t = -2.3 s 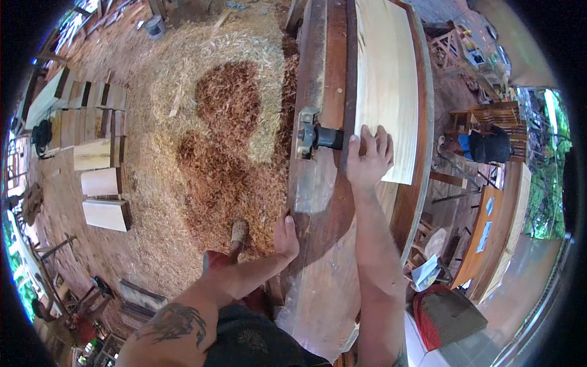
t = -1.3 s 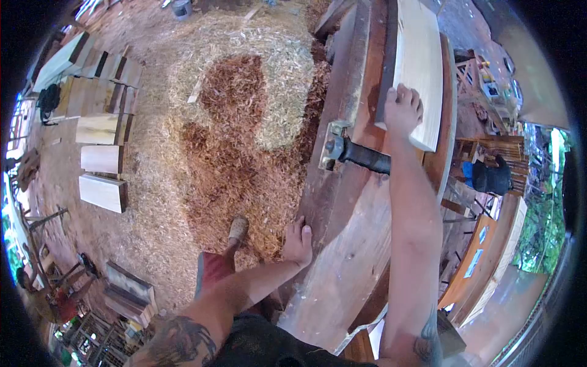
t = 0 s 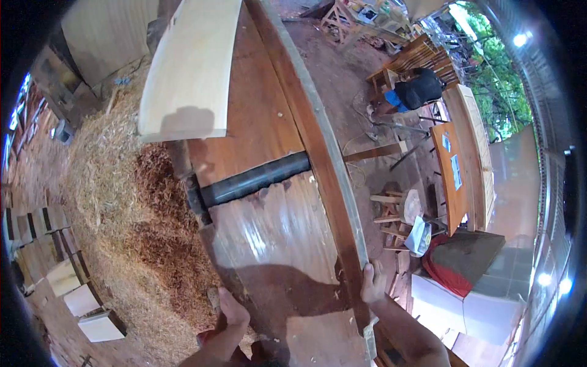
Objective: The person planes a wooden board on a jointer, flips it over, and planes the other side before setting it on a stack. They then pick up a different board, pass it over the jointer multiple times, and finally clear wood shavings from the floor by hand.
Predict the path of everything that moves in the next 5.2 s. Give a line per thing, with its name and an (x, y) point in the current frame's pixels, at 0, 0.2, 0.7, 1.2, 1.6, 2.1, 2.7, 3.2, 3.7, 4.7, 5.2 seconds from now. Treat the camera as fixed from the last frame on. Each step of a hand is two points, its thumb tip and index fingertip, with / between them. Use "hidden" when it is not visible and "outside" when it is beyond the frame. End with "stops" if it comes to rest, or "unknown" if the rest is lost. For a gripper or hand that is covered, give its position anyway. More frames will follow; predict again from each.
pale wooden board: (191, 64) (191, 64) (191, 64) (191, 64) (191, 64) (191, 64) (191, 64) (191, 64) (191, 64) (134, 73) (77, 220)
left hand: (218, 290)/(221, 284) (212, 295)/(214, 292) (212, 288)/(212, 281) (217, 273)/(208, 267) (290, 321)/(289, 305) outside (186, 345)/(183, 341) (123, 282)/(131, 289) (120, 144)/(135, 150) (97, 162)/(77, 163) (131, 323)/(91, 308)
right hand: (369, 266)/(365, 262) (368, 265)/(364, 259) (368, 262)/(367, 254) (304, 300)/(320, 285) (354, 364)/(366, 361) outside outside (365, 300)/(395, 287) (355, 272)/(377, 261) (354, 272)/(372, 265) (325, 275)/(354, 265)

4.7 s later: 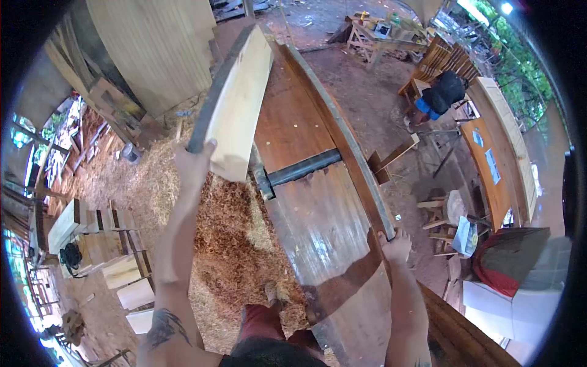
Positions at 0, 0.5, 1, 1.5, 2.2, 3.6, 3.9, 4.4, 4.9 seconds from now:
pale wooden board: (235, 101) (227, 141) (243, 181) (259, 224) (363, 360) (375, 339) (377, 331) (376, 311) (377, 313)
left hand: (212, 142)/(192, 146) (216, 230)/(188, 221) (257, 280)/(224, 263) (225, 278)/(217, 261) (336, 330)/(320, 308) (353, 311)/(336, 295) (364, 319)/(347, 301) (361, 301)/(350, 281) (382, 304)/(374, 284)
right hand: (381, 234)/(397, 230) (350, 219)/(371, 212) (230, 232)/(265, 196) (290, 306)/(299, 280) outside outside outside (374, 366)/(373, 365) outside/(375, 358)

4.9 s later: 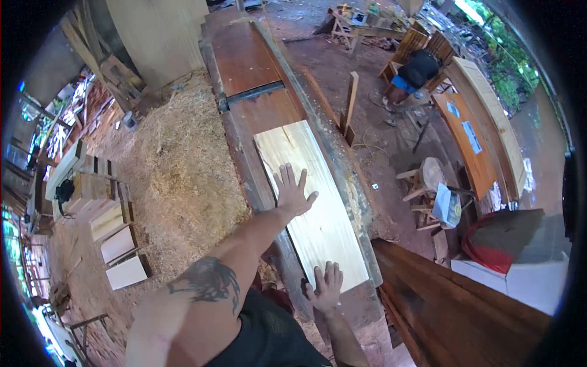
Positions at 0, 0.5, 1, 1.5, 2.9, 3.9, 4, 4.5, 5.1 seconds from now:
pale wooden board: (312, 204) (302, 172) (290, 146) (283, 134) (273, 111) (260, 88) (259, 85) (253, 75) (245, 65)
left hand: (316, 192)/(304, 169) (305, 161)/(292, 139) (293, 135)/(281, 115) (288, 121)/(276, 103) (277, 100)/(267, 84) (266, 78)/(257, 66) (265, 75)/(256, 64) (259, 64)/(251, 54) (216, 79)/(209, 75)
right hand: (310, 285)/(318, 268) (298, 252)/(307, 232) (289, 227)/(298, 205) (283, 209)/(290, 190) (272, 176)/(279, 157) (258, 140)/(265, 125) (256, 135)/(263, 121) (247, 116)/(255, 101) (242, 99)/(248, 87)

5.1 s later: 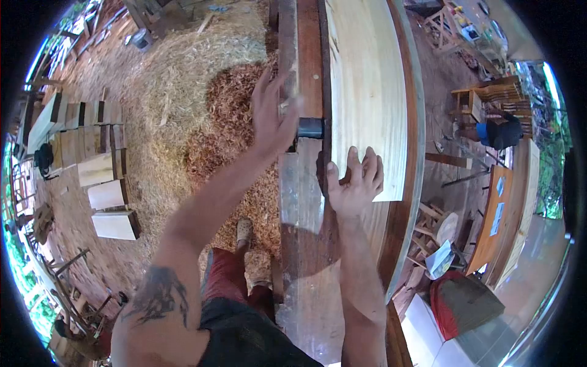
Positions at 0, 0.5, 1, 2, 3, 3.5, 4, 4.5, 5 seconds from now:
pale wooden board: (369, 92) (358, 69) (352, 52) (313, 10) outside (348, 2) (304, 199) (311, 320) (317, 359)
left hand: (300, 100)/(285, 74) (283, 213)/(277, 202) (283, 214)/(276, 204) (289, 215)/(275, 203) (291, 215)/(277, 204) (290, 212)/(278, 202) (237, 207)/(252, 205) (261, 330)/(261, 308) outside/(316, 359)
right hand: (333, 164)/(354, 147) (332, 132)/(351, 117) (331, 107)/(350, 94) (265, 44)/(303, 23) (370, 50)/(396, 22) (359, 52)/(391, 46) (324, 319)/(359, 298) outside outside

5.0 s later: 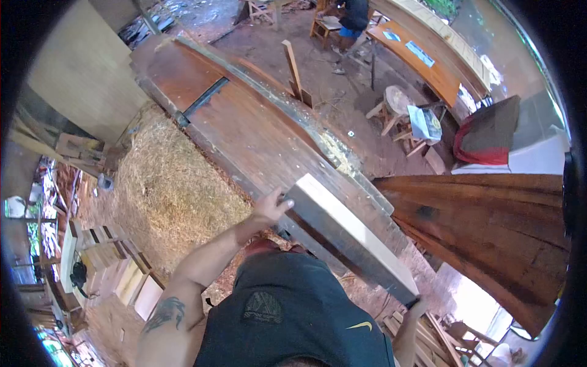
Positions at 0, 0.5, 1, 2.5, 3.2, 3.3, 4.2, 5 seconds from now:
pale wooden board: (349, 239) (351, 238) (333, 202) (253, 122) (240, 111) (239, 111) (228, 101) (211, 92)
left hand: (293, 201)/(288, 198) (287, 205)/(289, 197) (324, 200)/(310, 176) unknown
right hand: (423, 295)/(420, 294) (394, 306)/(391, 305) (388, 266)/(388, 272) (283, 187)/(280, 166) (272, 175)/(267, 152) (271, 173)/(266, 152) (254, 151)/(250, 138) (227, 135)/(228, 118)

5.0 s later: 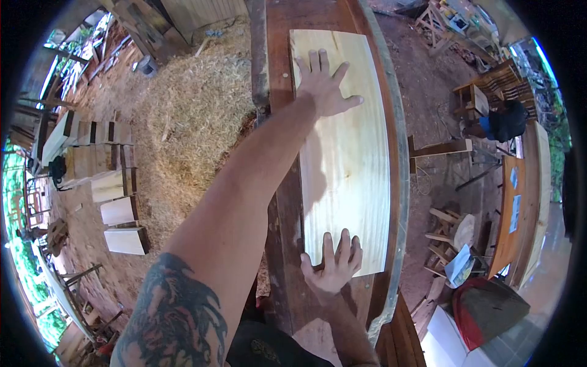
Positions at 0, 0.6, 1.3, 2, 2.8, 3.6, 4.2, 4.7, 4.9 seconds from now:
pale wooden board: (343, 147) (337, 108) (332, 78) (325, 54) (316, 37) (272, 5) outside outside outside
left hand: (360, 99)/(345, 61) (354, 69)/(338, 36) (344, 39)/(329, 16) unknown
right hand: (307, 254)/(330, 233) (306, 216)/(327, 191) (303, 166)/(322, 140) (299, 116)/(318, 96) (297, 79)/(312, 63) (235, 54)/(255, 23) (275, 4)/outside (296, 25)/(318, 12) (287, 26)/(311, 17)

